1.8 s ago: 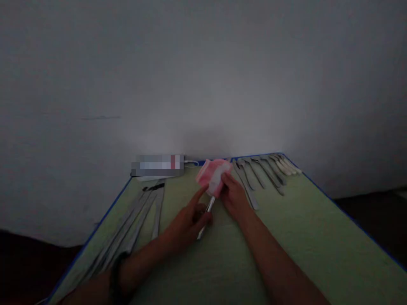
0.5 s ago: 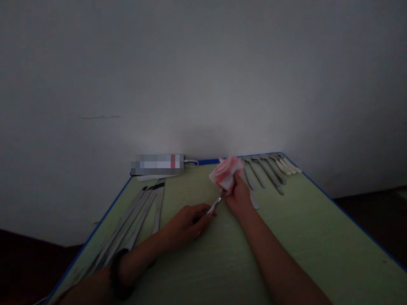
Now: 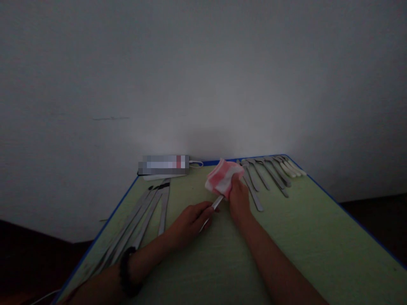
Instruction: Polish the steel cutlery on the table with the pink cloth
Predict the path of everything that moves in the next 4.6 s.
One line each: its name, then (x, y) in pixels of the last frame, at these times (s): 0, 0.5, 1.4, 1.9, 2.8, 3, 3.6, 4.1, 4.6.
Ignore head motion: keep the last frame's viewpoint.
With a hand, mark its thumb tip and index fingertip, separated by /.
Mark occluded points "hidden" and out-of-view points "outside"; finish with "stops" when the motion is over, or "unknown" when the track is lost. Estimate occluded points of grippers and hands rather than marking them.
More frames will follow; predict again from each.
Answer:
pink and white striped cloth: (223, 178) (223, 180) (208, 184) (204, 185) (202, 187) (202, 186) (201, 187) (201, 188) (217, 180)
steel table knife: (219, 200) (224, 205) (222, 189) (221, 182) (217, 182) (217, 182) (216, 183) (216, 183) (218, 204)
left hand: (215, 210)/(215, 222) (220, 235)/(225, 229) (215, 212)/(212, 225) (211, 203)/(210, 227) (210, 205)/(206, 224) (211, 205)/(205, 225) (211, 206)/(206, 226) (211, 206)/(207, 226) (217, 218)/(211, 236)
right hand: (234, 173)/(226, 186) (234, 174)/(225, 181) (221, 180)/(211, 192) (216, 181)/(208, 188) (212, 183)/(205, 188) (213, 183)/(206, 189) (212, 183)/(205, 189) (212, 182)/(206, 191) (229, 176)/(219, 183)

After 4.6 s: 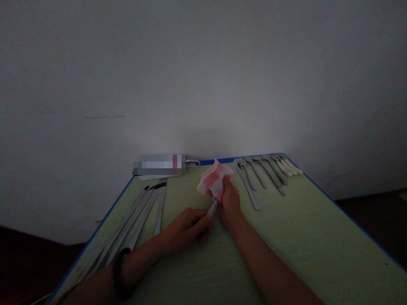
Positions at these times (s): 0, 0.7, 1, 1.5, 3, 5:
pink and white striped cloth: (214, 180) (217, 179) (205, 182) (235, 169) (209, 181) (222, 176)
steel table knife: (216, 203) (217, 203) (214, 195) (228, 195) (216, 190) (218, 199)
left hand: (214, 217)/(208, 235) (213, 223)/(205, 239) (209, 205)/(210, 213) (214, 219)/(215, 222) (211, 210)/(214, 207) (210, 215)/(209, 221)
right hand: (227, 175)/(216, 182) (228, 174)/(219, 187) (217, 179)/(210, 193) (248, 167)/(235, 178) (221, 179)/(214, 199) (233, 175)/(220, 178)

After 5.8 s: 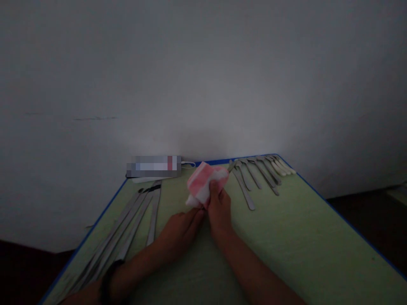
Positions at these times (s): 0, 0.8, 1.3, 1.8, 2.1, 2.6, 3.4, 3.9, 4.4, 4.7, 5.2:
pink and white striped cloth: (205, 182) (214, 175) (202, 180) (201, 186) (202, 187) (236, 176) (233, 179) (237, 177) (204, 185) stops
steel table knife: (214, 191) (206, 192) (207, 190) (210, 189) (212, 192) (221, 200) (219, 204) (223, 201) (213, 193) (212, 193) (213, 187)
left hand: (203, 214)/(204, 224) (198, 201)/(206, 206) (199, 205)/(207, 210) (198, 207)/(200, 217) (201, 209)/(200, 223) (205, 215)/(200, 235) (205, 215)/(199, 234) (208, 217)/(201, 235) (203, 212)/(199, 228) (202, 206)/(206, 216) (200, 202)/(205, 203)
right hand: (217, 181)/(209, 192) (220, 181)/(221, 180) (216, 180)/(210, 182) (214, 180)/(210, 180) (215, 179)/(207, 182) (245, 174)/(236, 179) (242, 178)/(231, 180) (246, 173)/(235, 176) (216, 180)/(208, 193) (219, 180)/(213, 180) (215, 178)/(210, 178)

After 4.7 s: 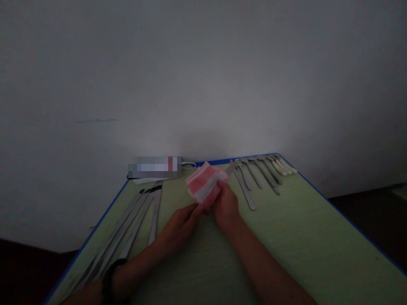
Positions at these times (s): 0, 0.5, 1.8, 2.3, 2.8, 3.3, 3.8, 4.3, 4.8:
pink and white striped cloth: (206, 184) (205, 184) (236, 176) (220, 178) (202, 183) (200, 182) (210, 181) (206, 182) (199, 185)
steel table knife: (212, 193) (213, 187) (228, 202) (219, 199) (212, 186) (207, 181) (218, 188) (216, 188) (214, 185)
left hand: (203, 207)/(206, 216) (201, 202)/(205, 203) (210, 230)/(214, 240) (207, 218)/(207, 233) (202, 209)/(203, 221) (200, 206)/(201, 217) (204, 210)/(206, 224) (205, 212)/(206, 224) (203, 208)/(201, 224)
right hand: (219, 180)/(213, 181) (216, 179)/(210, 178) (244, 171)/(235, 174) (231, 174)/(227, 177) (205, 188)/(203, 193) (202, 187)/(199, 198) (219, 192)/(220, 183) (207, 183)/(208, 184) (203, 188)/(202, 199)

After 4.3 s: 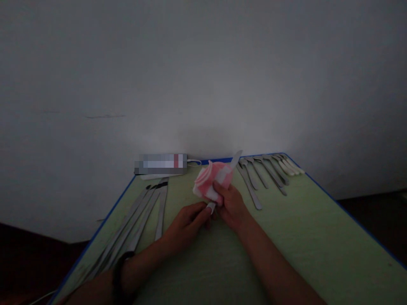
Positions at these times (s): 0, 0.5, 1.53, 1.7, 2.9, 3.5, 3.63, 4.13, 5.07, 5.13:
pink and white striped cloth: (212, 180) (205, 182) (223, 175) (209, 179) (214, 177) (234, 172) (220, 176) (224, 176) (212, 180) (212, 181)
steel table knife: (222, 186) (220, 183) (229, 185) (223, 179) (219, 183) (225, 192) (218, 192) (220, 195) (217, 188) (217, 188)
left hand: (211, 209)/(212, 222) (209, 205)/(206, 221) (206, 202)/(211, 213) (205, 201)/(206, 216) (210, 205)/(207, 219) (209, 215)/(215, 219) (206, 211)/(211, 213) (207, 215)/(210, 210) (208, 206)/(208, 214) (208, 205)/(208, 214)
right hand: (214, 181)/(214, 182) (209, 185)/(207, 197) (229, 175)/(221, 192) (213, 183)/(211, 205) (218, 178)/(215, 200) (239, 172)/(229, 189) (224, 177)/(218, 196) (228, 175)/(221, 192) (213, 184)/(210, 197) (215, 184)/(212, 192)

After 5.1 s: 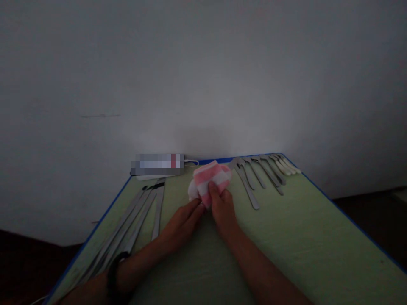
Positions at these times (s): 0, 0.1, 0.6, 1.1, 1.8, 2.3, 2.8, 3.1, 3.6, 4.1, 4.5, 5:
pink and white striped cloth: (209, 180) (209, 181) (218, 175) (218, 181) (214, 182) (213, 181) (230, 173) (244, 170) (217, 178) (245, 171) (208, 183) (244, 171)
steel table knife: (214, 188) (214, 188) (213, 189) (215, 190) (220, 191) (218, 192) (221, 193) (229, 193) (215, 193) (230, 193) (214, 188) (229, 193)
left hand: (205, 206)/(206, 214) (205, 206)/(206, 214) (203, 203)/(205, 213) (205, 206)/(207, 216) (206, 209)/(207, 220) (205, 205)/(207, 215) (207, 209)/(204, 223) (207, 212)/(205, 227) (206, 206)/(203, 220) (208, 214)/(204, 230) (206, 206)/(203, 218) (209, 214)/(206, 229)
right hand: (210, 184)/(207, 197) (212, 184)/(209, 193) (225, 184)/(227, 183) (220, 180)/(222, 177) (218, 176)/(215, 177) (218, 177)/(213, 183) (238, 170)/(228, 182) (250, 168)/(238, 182) (223, 175)/(220, 197) (252, 167)/(241, 181) (213, 181)/(213, 202) (254, 167)/(241, 175)

